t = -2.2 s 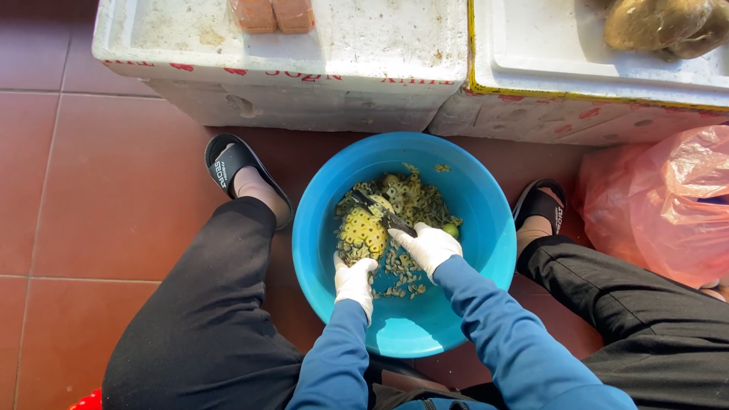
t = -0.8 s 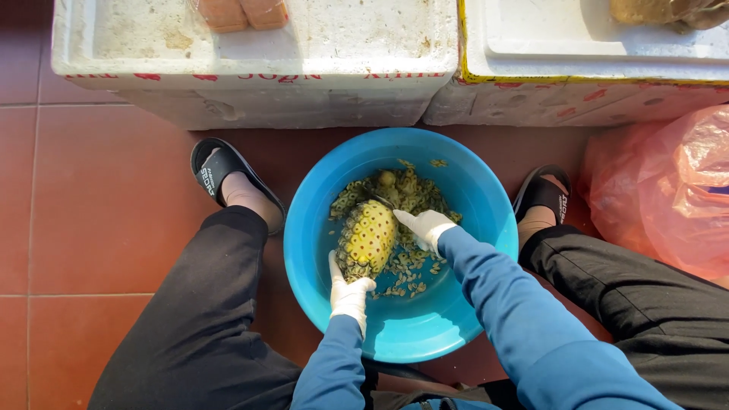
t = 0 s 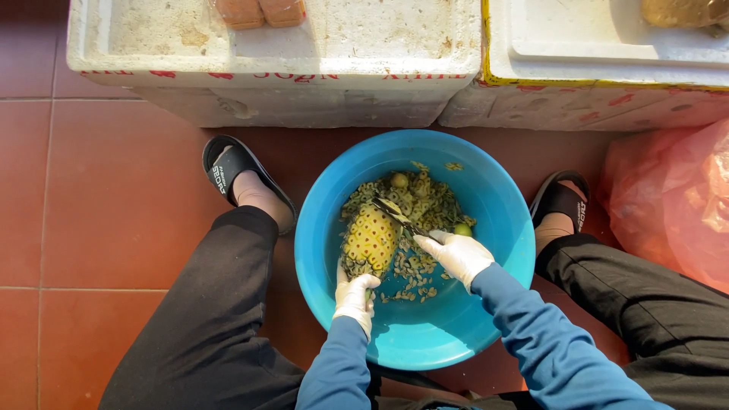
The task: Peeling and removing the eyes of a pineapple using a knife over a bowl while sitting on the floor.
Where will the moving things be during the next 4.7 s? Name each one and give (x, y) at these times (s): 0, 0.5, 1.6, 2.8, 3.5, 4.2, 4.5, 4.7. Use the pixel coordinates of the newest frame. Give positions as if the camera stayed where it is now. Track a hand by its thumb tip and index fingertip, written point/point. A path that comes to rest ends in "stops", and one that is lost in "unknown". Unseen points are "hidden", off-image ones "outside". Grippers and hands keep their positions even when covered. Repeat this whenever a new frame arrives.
pineapple: (370, 239) (376, 235) (370, 253) (382, 260) (386, 238) (375, 243) stops
knife with orange handle: (415, 229) (418, 217) (522, 248) (472, 264) (425, 284) (424, 284) (422, 280) (403, 259)
left hand: (377, 282)/(349, 263) (379, 275)/(346, 252) (382, 291)/(332, 274) (384, 299)/(337, 271) (398, 270)/(353, 254) (385, 279)/(335, 254) (390, 279)/(338, 252) (396, 271)/(341, 255)
right hand: (414, 235)/(432, 238) (417, 217)/(431, 242) (529, 245)/(532, 224) (486, 301)/(498, 263) (419, 300)/(435, 284) (418, 300)/(442, 290) (415, 296)/(444, 287) (396, 269)/(425, 263)

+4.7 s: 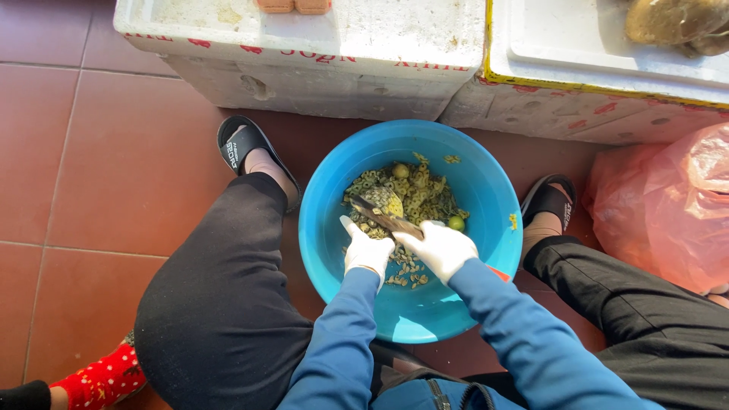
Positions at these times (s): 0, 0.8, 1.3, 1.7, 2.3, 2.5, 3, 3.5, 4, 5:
knife with orange handle: (403, 228) (412, 230) (411, 216) (409, 212) (399, 204) (400, 206) (417, 241) (414, 233) (404, 214) (418, 239)
left hand: (396, 236)/(345, 223) (385, 244)/(342, 220) (380, 253)/(339, 220) (381, 253)/(341, 224) (375, 257)/(338, 223) (381, 260)/(340, 226) (384, 244)/(340, 224) stops
right hand: (397, 234)/(423, 236) (406, 236)/(432, 252) (405, 234)/(419, 228) (401, 208)/(422, 223) (424, 222)/(399, 198) (419, 229)/(400, 203) (416, 251)/(439, 255) (405, 240)/(431, 249) (399, 239)/(417, 231) (414, 248)/(435, 257)

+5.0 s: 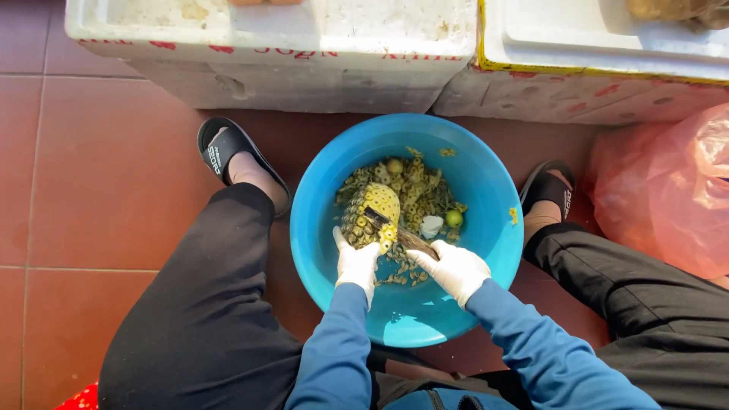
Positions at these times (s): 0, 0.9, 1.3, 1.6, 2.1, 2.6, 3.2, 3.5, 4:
knife with orange handle: (412, 241) (426, 202) (413, 252) (416, 257) (413, 246) (410, 247) (417, 244) (416, 242) (399, 221)
right hand: (409, 253)/(431, 259) (418, 192)/(425, 222) (413, 263)/(430, 259) (409, 269)/(436, 268) (399, 254)/(430, 254) (401, 258)/(430, 257) (413, 254)/(433, 262) (412, 254)/(433, 261) (393, 227)/(415, 240)

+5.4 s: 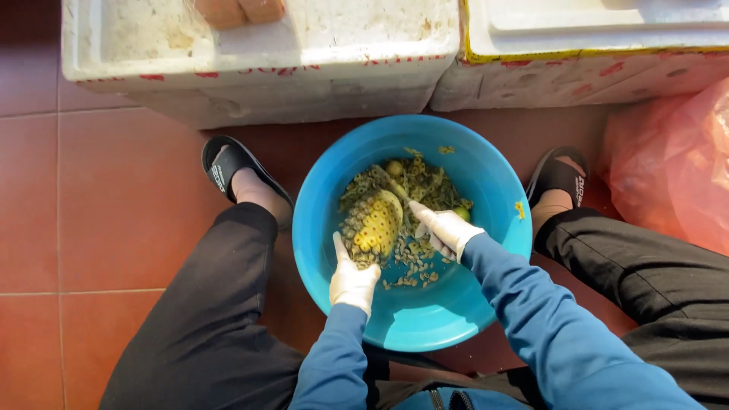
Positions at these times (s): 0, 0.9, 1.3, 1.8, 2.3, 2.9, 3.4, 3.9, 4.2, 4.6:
knife with orange handle: (412, 206) (409, 247) (402, 238) (403, 226) (402, 218) (407, 233) (419, 255) (424, 253) (416, 249) (421, 247)
left hand: (372, 269)/(335, 236) (374, 256)/(333, 238) (370, 257)/(332, 238) (374, 262)/(335, 239) (373, 267)/(335, 245) (386, 264)/(339, 242) (389, 253)/(372, 249) (393, 254)/(359, 249) (393, 254)/(366, 250) (394, 258)/(368, 251)
right hand: (413, 203)/(420, 238) (404, 262)/(430, 267) (400, 249)/(423, 256) (412, 251)/(406, 232) (389, 217)/(416, 222) (401, 232)/(428, 254) (413, 263)/(434, 263) (410, 260)/(444, 262) (403, 252)/(432, 252) (421, 259)/(441, 269)

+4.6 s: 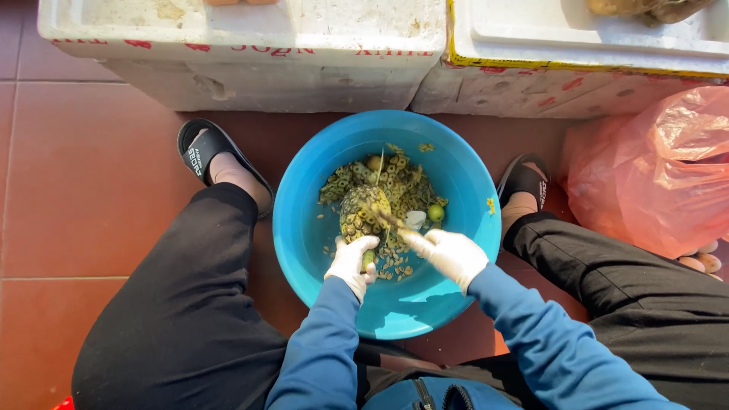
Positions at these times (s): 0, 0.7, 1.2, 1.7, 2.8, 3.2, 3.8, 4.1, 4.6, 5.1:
knife with orange handle: (404, 228) (402, 222) (391, 209) (388, 197) (399, 222) (399, 227) (400, 218) (391, 199) (404, 235) (395, 218)
left hand: (378, 239)/(352, 234) (380, 237)/(351, 229) (376, 247)/(349, 230) (375, 254)/(342, 233) (374, 245)/(359, 241) (374, 243)/(364, 244) (373, 247)/(357, 240) (370, 251)/(353, 240) (362, 235)/(364, 249) (363, 237)/(364, 250)
right hand: (405, 238)/(422, 251) (418, 243)/(397, 228) (388, 231)/(402, 222) (387, 193)/(403, 224) (415, 242)/(396, 228) (393, 232)/(418, 242) (388, 217)/(411, 229) (389, 195)/(410, 209) (402, 243)/(426, 252) (398, 239)/(406, 230)

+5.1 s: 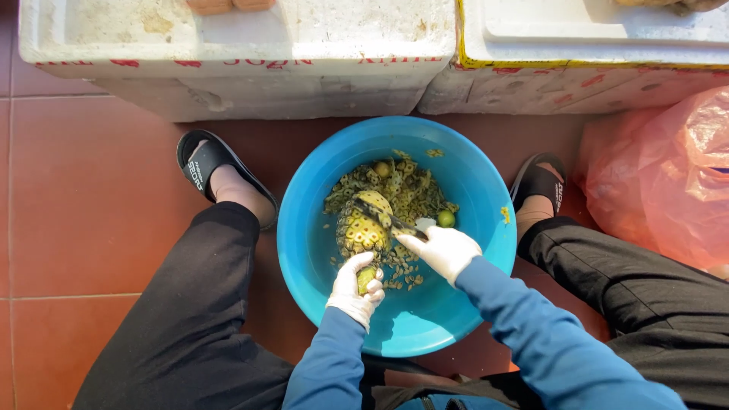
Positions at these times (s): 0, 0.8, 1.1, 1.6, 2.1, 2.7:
knife with orange handle: (403, 228) (416, 259) (416, 255) (398, 211) (418, 250) (401, 235)
left hand: (370, 250)/(371, 262) (377, 266)/(331, 242) (381, 267)/(339, 240) stops
right hand: (407, 251)/(415, 240) (417, 282)/(441, 275) (410, 275)/(440, 275) (393, 225)/(414, 228) (413, 267)/(439, 271) (400, 257)/(417, 248)

